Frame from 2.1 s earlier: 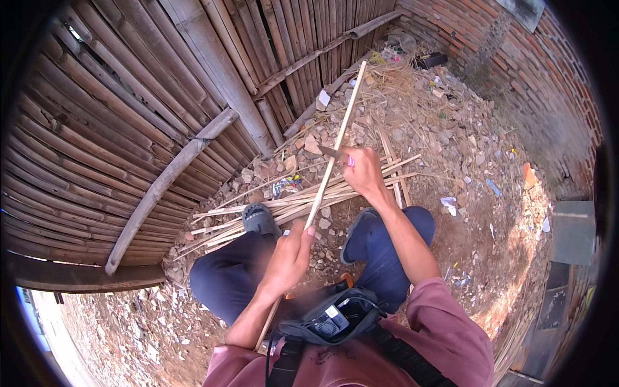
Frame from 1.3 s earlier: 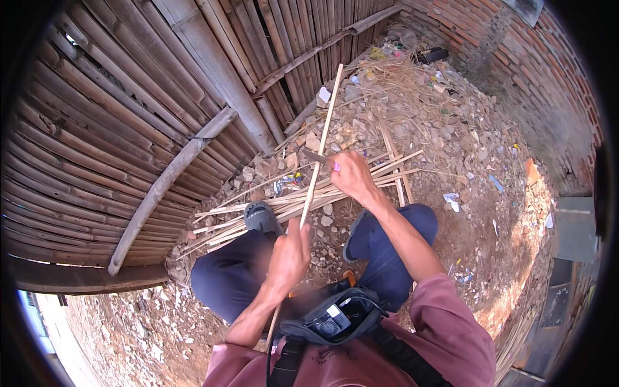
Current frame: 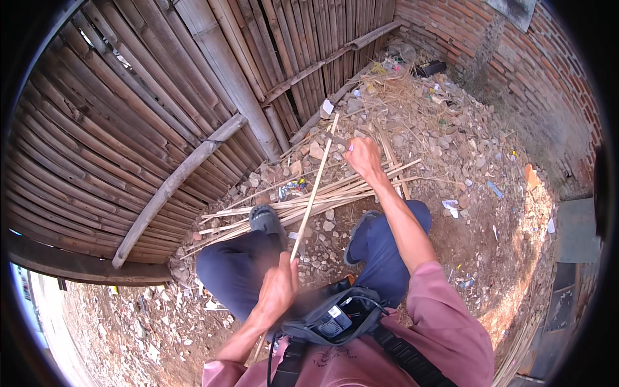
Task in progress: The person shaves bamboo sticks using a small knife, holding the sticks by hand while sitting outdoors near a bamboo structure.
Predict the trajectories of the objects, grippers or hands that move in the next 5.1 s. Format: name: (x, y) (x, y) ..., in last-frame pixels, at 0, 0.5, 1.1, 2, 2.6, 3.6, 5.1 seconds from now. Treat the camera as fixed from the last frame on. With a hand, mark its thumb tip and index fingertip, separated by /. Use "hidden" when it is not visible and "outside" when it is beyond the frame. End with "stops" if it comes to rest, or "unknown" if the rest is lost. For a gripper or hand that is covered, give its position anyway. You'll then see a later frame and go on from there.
flat bamboo stick: (301, 232) (299, 247) (305, 250) (304, 220) (308, 219) (301, 215) (301, 226)
small knife with pink handle: (345, 144) (338, 150) (358, 135) (359, 126) (348, 129) (321, 160) (325, 150)
left hand: (296, 261)/(289, 266) (294, 271)/(289, 275) (298, 278)/(293, 280) (295, 264)/(292, 272) (311, 197)/(299, 183) (316, 180)/(315, 183) (319, 182)/(315, 185)
right hand: (351, 150)/(350, 150) (341, 156)/(341, 157) (359, 141)/(359, 143) (340, 138)/(332, 133) (329, 142)/(326, 142) (329, 158)/(327, 159) (337, 149)/(333, 148)

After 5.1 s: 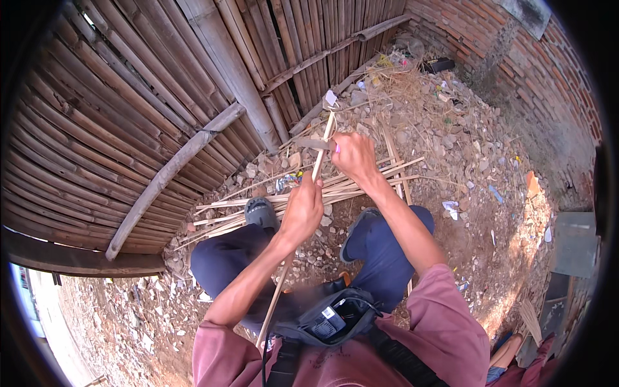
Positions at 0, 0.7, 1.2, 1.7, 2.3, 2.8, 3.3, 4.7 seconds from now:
flat bamboo stick: (298, 226) (294, 234) (297, 236) (292, 237) stops
small knife with pink handle: (327, 146) (339, 152) (329, 168) (317, 186) (314, 188) (324, 166) (364, 136) (319, 163)
left hand: (319, 181)/(315, 184) (311, 194)/(315, 197) (312, 195)/(317, 196) (312, 201)/(308, 203) (307, 199)/(300, 196) (306, 201)/(299, 203) (307, 201)/(300, 202) (309, 200)/(309, 214)
right hand: (339, 146)/(335, 144) (344, 150)/(340, 149) (337, 167)/(332, 166) (324, 184)/(324, 186) (316, 186)/(315, 188) (330, 166)/(327, 166) (365, 140)/(364, 143) (321, 173)/(329, 158)

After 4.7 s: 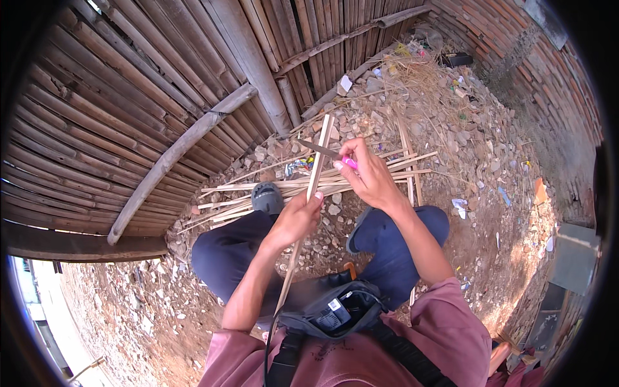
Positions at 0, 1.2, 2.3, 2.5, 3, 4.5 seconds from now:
small knife with pink handle: (336, 155) (329, 174) (329, 176) (329, 177) (327, 174) (329, 169)
left hand: (322, 192)/(321, 207) (301, 176)/(317, 201) (301, 175)/(317, 203) (300, 176)/(319, 202) (300, 174)/(317, 204) (312, 181)/(315, 199)
right hand: (338, 165)/(346, 150) (330, 181)/(338, 177) (332, 180)/(341, 177) (334, 182)/(339, 177) (333, 181)/(337, 176) (331, 172)/(340, 171)

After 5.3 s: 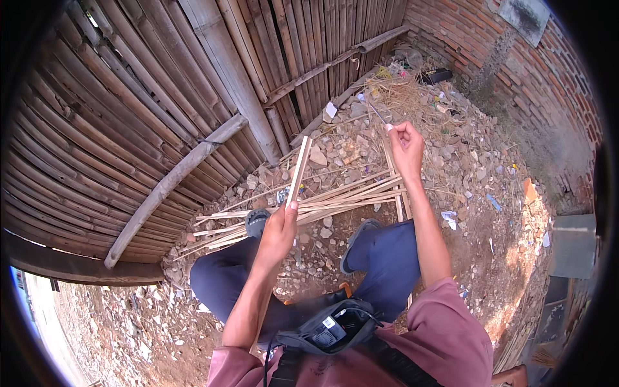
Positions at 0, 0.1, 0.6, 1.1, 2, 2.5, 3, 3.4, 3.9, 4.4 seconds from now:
flat bamboo stick: (278, 244) (282, 244) (287, 245) (292, 248) (303, 249) (313, 251) (315, 253) (313, 253) stops
small knife with pink handle: (386, 124) (380, 132) (316, 195) (318, 191) (386, 129) (405, 133) (410, 135) (408, 136) (385, 149) (357, 155)
left hand: (292, 201)/(293, 223) (295, 201)/(297, 223) (311, 210)/(310, 209) (311, 206)/(309, 217) (322, 219)/(319, 231) (332, 231)/(329, 231) (334, 239)/(326, 238) (335, 243)/(326, 239) (332, 241)/(322, 241) (329, 238)/(319, 239)
right hand: (387, 128)/(389, 133) (381, 137)/(385, 142) (315, 199)/(323, 197) (322, 188)/(330, 188) (387, 133)/(391, 140) (406, 132)/(405, 135) (413, 136)/(411, 137) (412, 137)/(409, 138) (386, 146)/(385, 146) (359, 160)/(362, 158)

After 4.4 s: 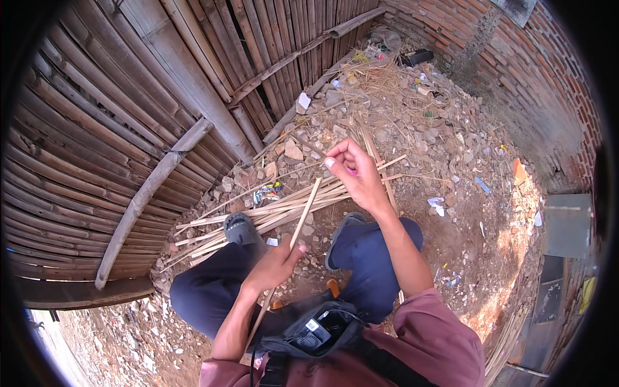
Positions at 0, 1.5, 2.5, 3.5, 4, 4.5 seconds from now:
flat bamboo stick: (284, 261) (274, 259) (261, 253) stops
small knife with pink handle: (324, 156) (315, 167) (281, 194) (276, 198) (282, 183) (287, 168)
left hand: (303, 246)/(294, 245) (288, 236)/(283, 238) (264, 222)/(271, 237) (265, 220)/(270, 240) (266, 222)/(269, 241) (266, 223)/(268, 231)
right hand: (327, 162)/(331, 158) (312, 176)/(314, 156) (284, 200)/(291, 198) (281, 205)/(286, 200) (287, 189)/(295, 187) (295, 173)/(299, 171)

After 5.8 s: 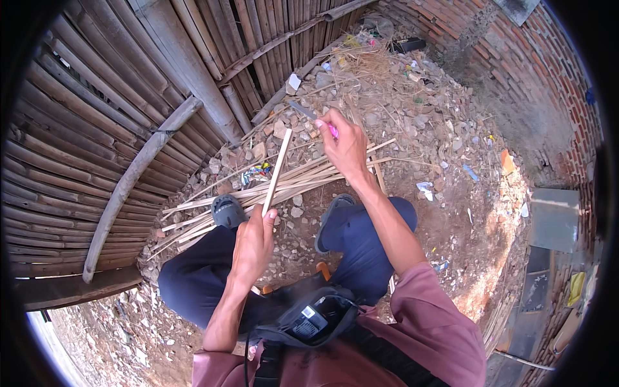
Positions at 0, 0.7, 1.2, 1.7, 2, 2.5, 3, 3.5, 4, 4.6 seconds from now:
flat bamboo stick: (257, 240) (277, 243) (280, 241) (280, 241) (276, 239) (266, 241) (261, 238) (261, 237) (264, 241) (261, 237)
small knife with pink handle: (318, 121) (310, 138) (318, 138) (315, 137) (312, 135) (309, 147) (281, 175) (281, 174) (302, 137) (281, 180)
left hand: (272, 210)/(266, 220) (286, 215)/(280, 223) (288, 215)/(291, 220) (284, 216)/(284, 221) (278, 213)/(286, 221) (272, 206)/(277, 212) (274, 207)/(275, 206) (274, 205)/(272, 199) (276, 210)/(275, 212) (274, 205)/(275, 203)
right hand: (320, 122)/(325, 124) (304, 144)/(297, 136) (304, 148)/(301, 149) (300, 148)/(301, 148) (301, 147)/(301, 148) (304, 144)/(299, 142) (283, 183)/(289, 170) (285, 180)/(291, 175) (302, 143)/(309, 144) (281, 185)/(293, 180)

